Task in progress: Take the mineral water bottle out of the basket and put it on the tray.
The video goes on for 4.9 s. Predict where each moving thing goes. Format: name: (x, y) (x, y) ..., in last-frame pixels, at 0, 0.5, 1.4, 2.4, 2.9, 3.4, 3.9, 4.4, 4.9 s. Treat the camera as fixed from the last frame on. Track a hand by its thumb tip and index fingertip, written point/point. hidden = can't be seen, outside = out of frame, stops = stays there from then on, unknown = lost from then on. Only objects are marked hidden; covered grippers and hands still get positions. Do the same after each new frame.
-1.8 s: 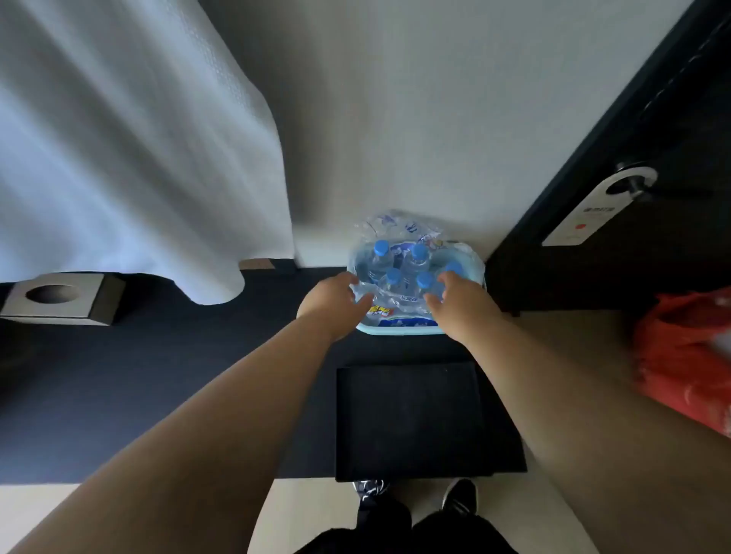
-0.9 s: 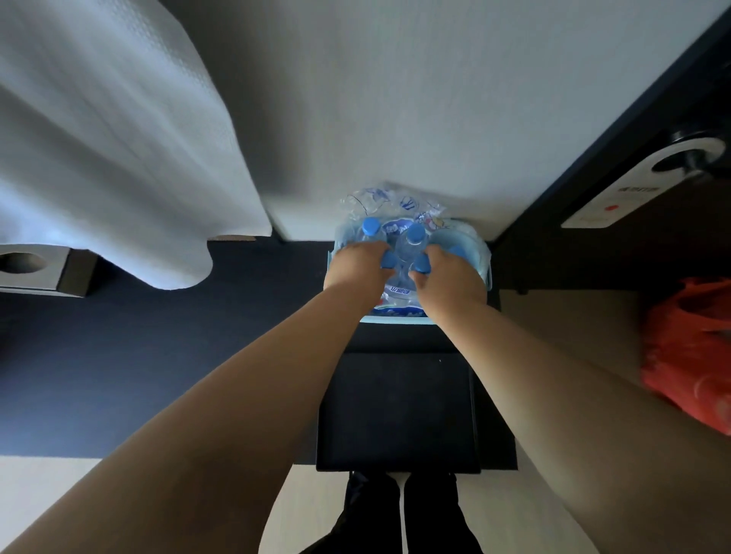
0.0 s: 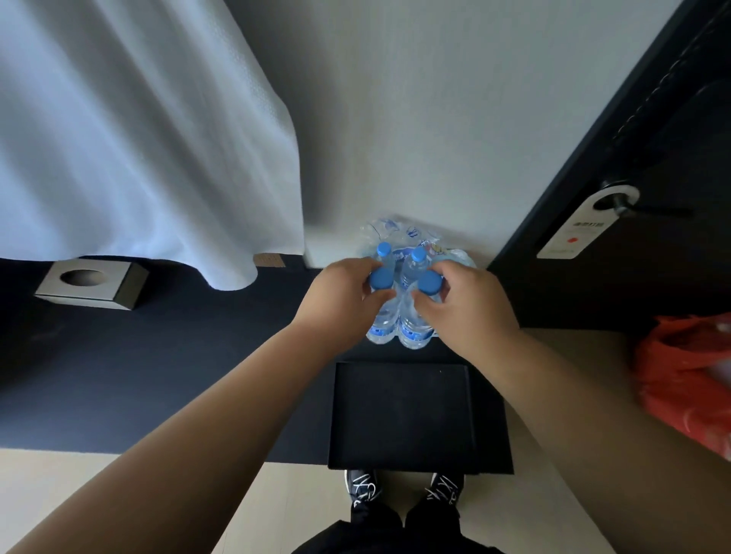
clear water bottle with blue cap and label: (384, 314) (369, 393) (359, 406) (357, 400) stops
clear water bottle with blue cap and label: (419, 316) (401, 385) (386, 401) (401, 400) stops
clear water bottle with blue cap and label: (385, 256) (385, 256) (385, 256) (385, 256) (389, 265) (394, 274) (416, 265) (436, 335) (437, 384)
clear water bottle with blue cap and label: (416, 263) (416, 263) (416, 263) (416, 263) (411, 271) (413, 276) (445, 261) (472, 334) (465, 389)
left hand: (385, 289)/(380, 285) (375, 361)/(370, 360) (366, 353)/(353, 362) (378, 278)/(372, 277) (385, 255)/(382, 243) (385, 264)/(387, 260) (418, 241)/(408, 234) (452, 307)/(431, 299) (443, 351)/(427, 355)
right hand: (417, 292)/(432, 292) (398, 361)/(410, 363) (379, 355)/(391, 368) (419, 283)/(429, 296) (415, 264)/(423, 252) (415, 265)/(420, 260) (445, 242)/(455, 226) (462, 311)/(474, 304) (456, 361)/(467, 360)

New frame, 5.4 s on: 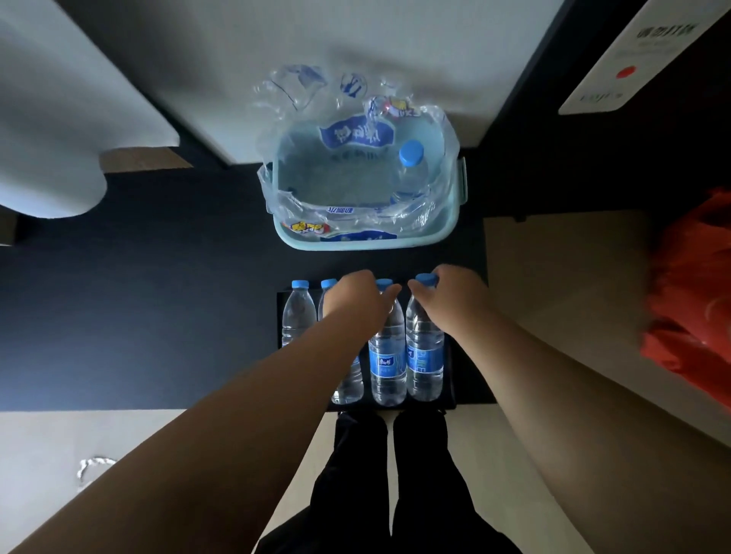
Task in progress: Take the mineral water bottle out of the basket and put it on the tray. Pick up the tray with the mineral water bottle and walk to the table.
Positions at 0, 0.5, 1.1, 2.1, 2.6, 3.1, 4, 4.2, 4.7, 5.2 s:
clear water bottle with blue cap and label: (298, 327) (298, 327) (298, 327) (298, 327) (292, 351) (257, 315) (173, 262) (162, 307) (46, 489) outside
clear water bottle with blue cap and label: (344, 354) (344, 354) (344, 354) (344, 354) (329, 349) (292, 320) (209, 308) (202, 386) outside outside
clear water bottle with blue cap and label: (387, 347) (385, 352) (384, 350) (384, 350) (387, 355) (378, 321) (388, 278) (391, 315) (275, 476) outside
clear water bottle with blue cap and label: (425, 343) (420, 353) (421, 352) (421, 352) (426, 358) (433, 325) (492, 291) (509, 327) (390, 484) outside
black rectangular tray: (365, 348) (365, 348) (365, 348) (365, 348) (361, 358) (342, 331) (319, 298) (318, 342) (206, 514) outside
left hand: (395, 284)/(371, 296) (383, 292)/(372, 307) (287, 339)/(277, 355) (280, 346)/(277, 360) (265, 354)/(265, 369) (211, 323)/(209, 347) (85, 269)/(100, 318) (63, 324)/(85, 376) outside outside
right hand: (411, 278)/(429, 289) (422, 288)/(434, 305) (452, 335)/(462, 345) (451, 332)/(459, 352) (455, 336)/(460, 361) (473, 299)/(468, 324) (565, 236)/(541, 276) (585, 259)/(565, 301) (451, 359)/(459, 397) (98, 501)/(170, 493)

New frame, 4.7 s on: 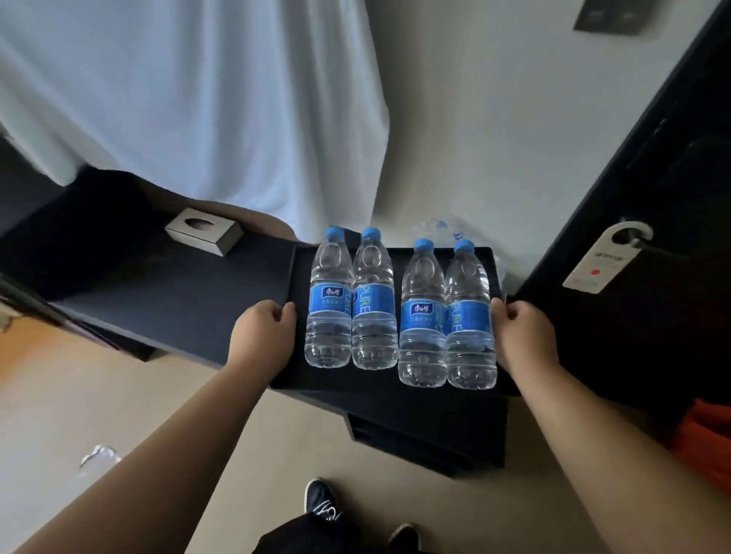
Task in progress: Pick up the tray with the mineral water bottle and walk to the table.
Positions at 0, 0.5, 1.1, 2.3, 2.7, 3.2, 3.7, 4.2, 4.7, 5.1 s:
clear water bottle with blue cap and label: (330, 300) (203, 345) outside outside outside outside outside outside outside outside
clear water bottle with blue cap and label: (373, 302) (250, 333) (11, 417) outside outside outside outside outside outside outside
clear water bottle with blue cap and label: (423, 316) (299, 335) (62, 403) outside outside outside outside outside outside outside
clear water bottle with blue cap and label: (469, 318) (342, 325) (94, 381) outside outside outside outside outside outside outside
black rectangular tray: (394, 320) (274, 345) (38, 422) outside outside outside outside outside outside outside
left hand: (287, 304)/(283, 328) (144, 362)/(149, 391) outside outside outside outside outside outside outside outside
right hand: (495, 298)/(494, 319) (370, 294)/(375, 317) (159, 333)/(172, 358) outside outside outside outside outside outside outside

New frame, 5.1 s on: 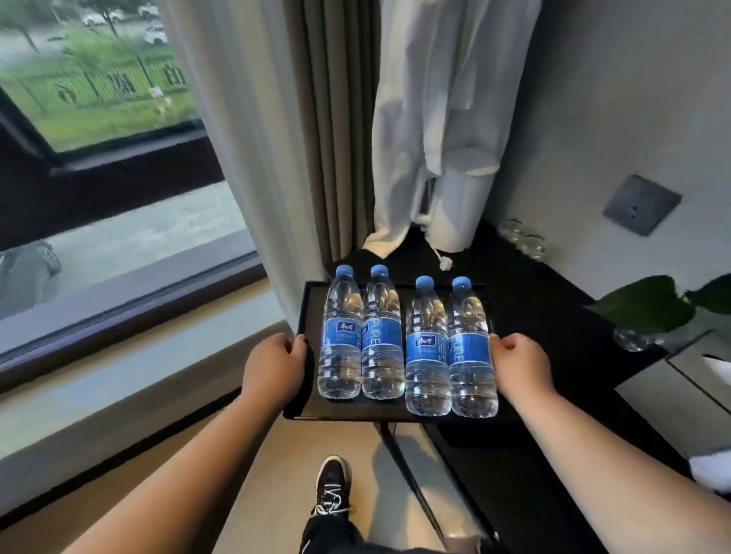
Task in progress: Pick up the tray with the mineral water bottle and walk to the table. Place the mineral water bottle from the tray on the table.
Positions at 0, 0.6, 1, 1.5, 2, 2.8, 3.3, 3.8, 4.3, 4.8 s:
clear water bottle with blue cap and label: (342, 335) (414, 284) (446, 305) (444, 318) (440, 319) (440, 319) (440, 319) (436, 327) (438, 313) (465, 279)
clear water bottle with blue cap and label: (382, 335) (444, 302) (470, 329) (466, 343) (460, 343) (460, 343) (460, 343) (457, 349) (461, 332) (481, 306)
clear water bottle with blue cap and label: (427, 348) (473, 334) (489, 369) (484, 380) (478, 382) stops
clear water bottle with blue cap and label: (469, 350) (509, 355) (520, 401) (512, 413) (506, 411) stops
black rectangular tray: (399, 351) (450, 321) (471, 347) (465, 362) stops
left hand: (301, 334)/(299, 358) (385, 272)/(375, 284) (421, 289)/(408, 294) (421, 302)/(410, 307) (421, 305)/(413, 310) (451, 296)/(439, 297) (473, 301)/(452, 301) (477, 304)/(456, 305) (481, 289)/(471, 289) (506, 258)/(493, 254)
right hand: (492, 334)/(492, 357) (543, 361)/(531, 381) (551, 415)/(540, 432) (545, 427)/(537, 442) (535, 428)/(531, 442) (514, 338)/(516, 355) (490, 310)/(497, 327) (488, 311)/(493, 328) (498, 293)/(505, 311) (497, 269)/(512, 277)

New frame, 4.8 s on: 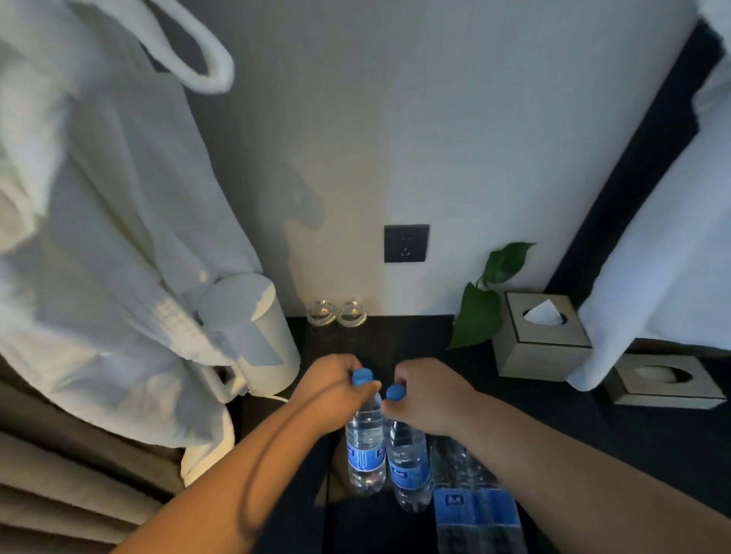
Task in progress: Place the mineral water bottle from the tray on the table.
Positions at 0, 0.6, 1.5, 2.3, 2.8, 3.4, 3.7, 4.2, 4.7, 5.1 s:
clear water bottle with blue cap and label: (365, 440) (378, 319) (387, 307) stops
clear water bottle with blue cap and label: (408, 455) (409, 313) (414, 306) stops
clear water bottle with blue cap and label: (457, 501) (457, 501) (457, 501) (457, 501) (450, 507) (452, 506) (440, 452) (395, 368) (389, 373) (389, 372)
clear water bottle with blue cap and label: (497, 507) (497, 507) (497, 507) (497, 507) (494, 505) (497, 504) (487, 463) (432, 369) (421, 371) (423, 372)
left hand: (378, 382)/(361, 386) (388, 292)/(373, 289) (393, 285)/(379, 275) (435, 384)/(420, 386) (458, 419)/(434, 419) (455, 417)/(431, 424) (446, 381)/(417, 389) (405, 330)/(385, 329) (398, 336)/(385, 337) (407, 325)/(381, 333)
right hand: (383, 402)/(402, 396) (404, 291)/(413, 282) (416, 289)/(424, 272) (463, 392)/(470, 396) (464, 421)/(488, 428) (462, 422)/(482, 428) (451, 395)/(475, 396) (427, 338)/(442, 337) (417, 341)/(422, 332) (409, 320)/(433, 335)

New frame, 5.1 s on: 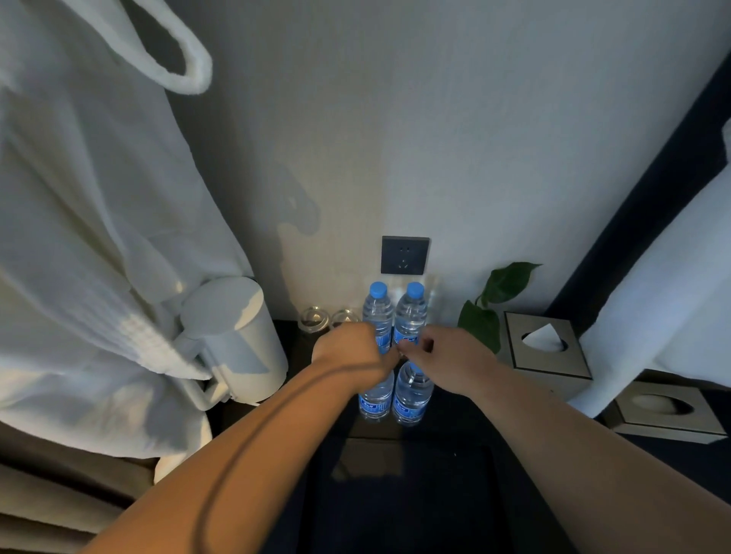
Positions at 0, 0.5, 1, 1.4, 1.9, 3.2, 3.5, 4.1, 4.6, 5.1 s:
left hand: (397, 345)/(370, 351) (372, 300)/(365, 285) (384, 295)/(380, 290) (371, 298)/(386, 283) (382, 286)/(380, 276) (385, 282)/(379, 273) (384, 281)/(378, 273) (383, 281)/(376, 272) (383, 306)/(377, 315) (388, 363)/(381, 346)
right hand: (400, 340)/(425, 357) (417, 296)/(426, 285) (406, 292)/(406, 280) (406, 288)/(411, 283) (404, 290)/(410, 284) (407, 284)/(411, 275) (408, 282)/(413, 271) (408, 282)/(415, 275) (415, 307)/(419, 301) (402, 345)/(420, 356)

